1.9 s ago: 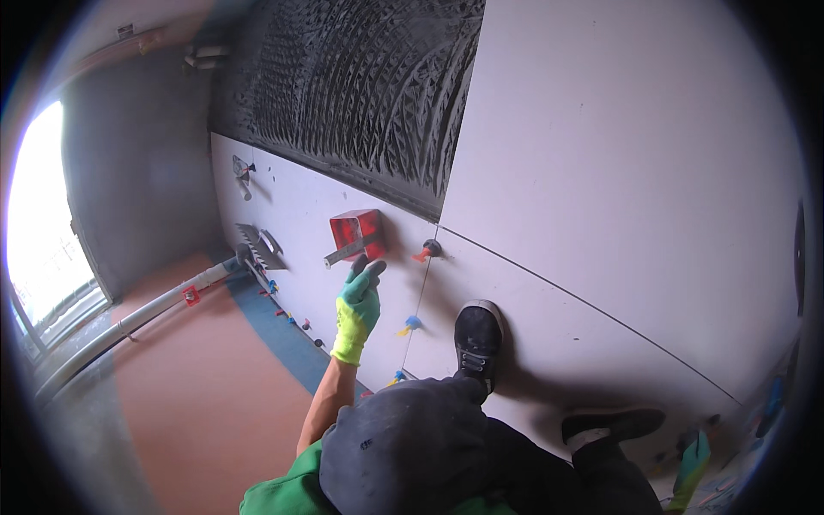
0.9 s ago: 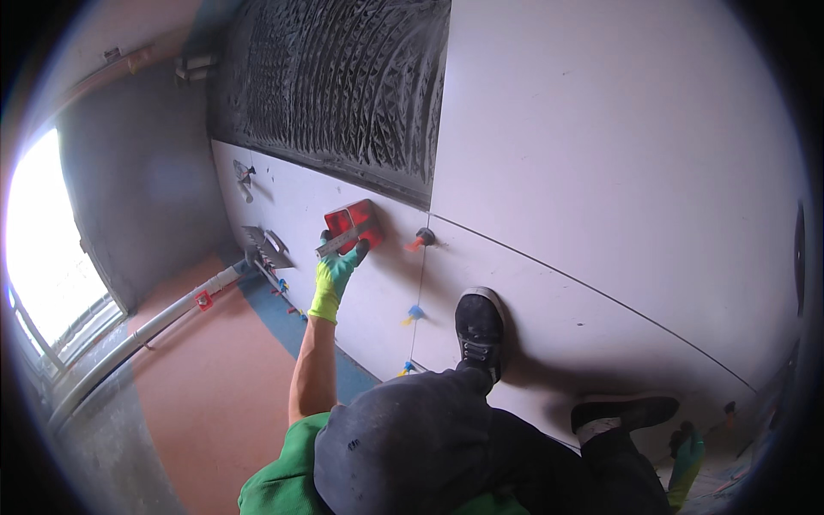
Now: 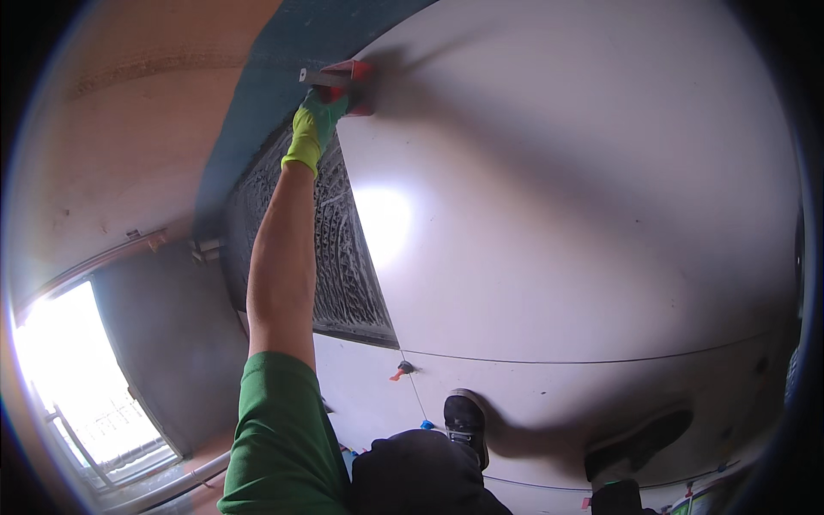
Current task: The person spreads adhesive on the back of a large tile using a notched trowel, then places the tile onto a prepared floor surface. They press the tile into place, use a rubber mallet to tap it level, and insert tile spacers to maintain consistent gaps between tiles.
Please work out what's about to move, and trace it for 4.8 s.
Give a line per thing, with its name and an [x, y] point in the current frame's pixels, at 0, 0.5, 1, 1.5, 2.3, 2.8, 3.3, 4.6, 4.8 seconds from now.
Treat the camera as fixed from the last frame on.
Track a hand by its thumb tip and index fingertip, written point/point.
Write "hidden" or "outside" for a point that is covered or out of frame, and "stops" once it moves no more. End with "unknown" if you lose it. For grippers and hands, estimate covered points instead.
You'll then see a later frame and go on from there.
red box with metal ruler: [345, 88] [345, 88] [356, 90] [318, 307] [343, 392] stops
left hand: [344, 95]/[331, 87] [341, 94]/[330, 85] [353, 98]/[345, 87] [331, 314]/[303, 304] [396, 359]/[381, 331] [493, 379]/[501, 350] [460, 387]/[470, 355] [336, 104]/[348, 113] [353, 98]/[361, 107]
right hand: [637, 447]/[636, 440] [612, 438]/[610, 433] [625, 439]/[624, 434] [729, 404]/[730, 392] unknown

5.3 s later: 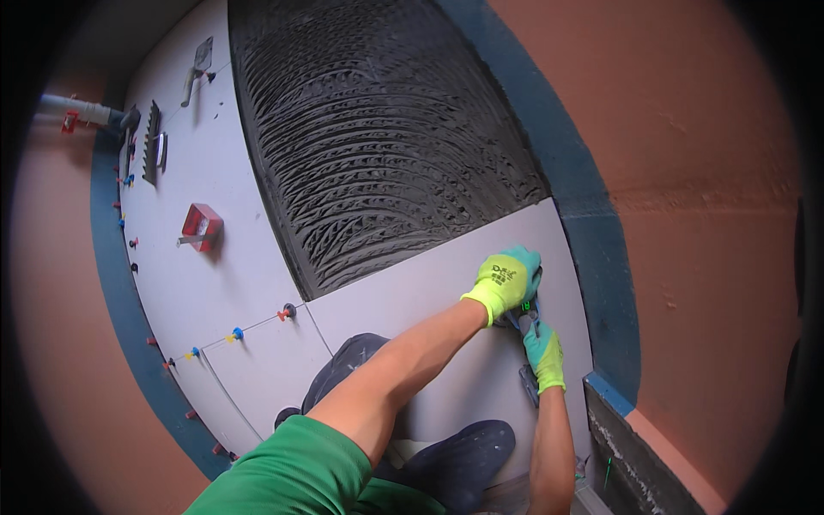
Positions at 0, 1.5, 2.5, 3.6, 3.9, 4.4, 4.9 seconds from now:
blue and gray tile vibrator: [528, 319] [524, 324] [492, 336] [561, 302] [559, 303] [549, 301] [541, 293]
left hand: [537, 273]/[527, 269] [524, 273]/[520, 271] [486, 285]/[481, 281] [570, 247]/[564, 242] [567, 250]/[562, 244] [562, 246]/[552, 243] [552, 241]/[543, 238]
right hand: [526, 321]/[530, 327] [526, 329]/[527, 337] [493, 337]/[497, 340] [563, 305]/[564, 311] [561, 304]/[561, 313] [552, 305]/[552, 314] [542, 296]/[542, 302]

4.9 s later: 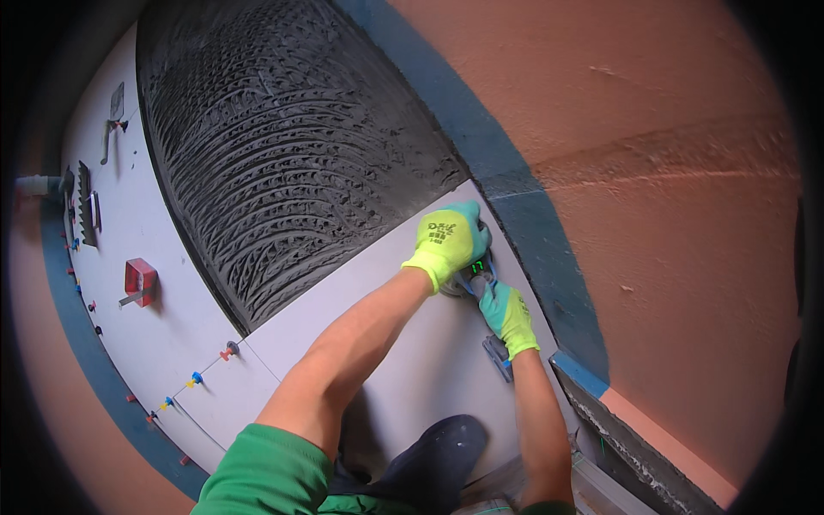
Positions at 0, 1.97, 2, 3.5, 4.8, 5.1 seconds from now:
blue and gray tile vibrator: [482, 283] [448, 307] [448, 307] [499, 387] [449, 407] [436, 428]
left hand: [479, 229]/[470, 226] [435, 259]/[423, 255] [433, 258]/[422, 255] [501, 351]/[489, 347] [470, 371]/[457, 364] [456, 395]/[446, 388]
right hand: [482, 287]/[485, 291] [443, 311]/[457, 312] [442, 311]/[456, 313] [493, 386]/[497, 388] [446, 412]/[448, 414] [432, 436]/[430, 439]

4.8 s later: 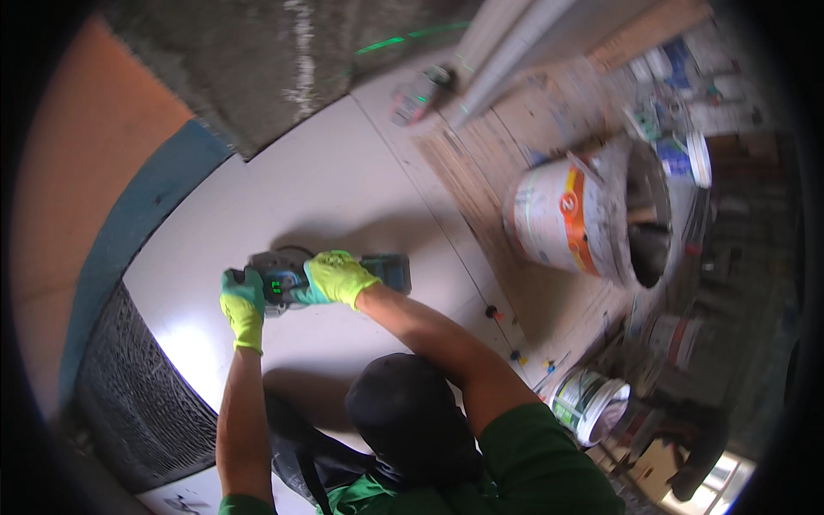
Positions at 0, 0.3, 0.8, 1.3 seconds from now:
blue and gray tile vibrator: [303, 281] [339, 293] [351, 297] [371, 294]
left hand: [248, 266]/[246, 278] [282, 276]/[277, 286] [297, 283]/[290, 290] [321, 283]/[316, 290]
right hand: [294, 292]/[319, 279] [331, 308]/[358, 299] [346, 312]/[367, 301] [369, 306]/[388, 296]

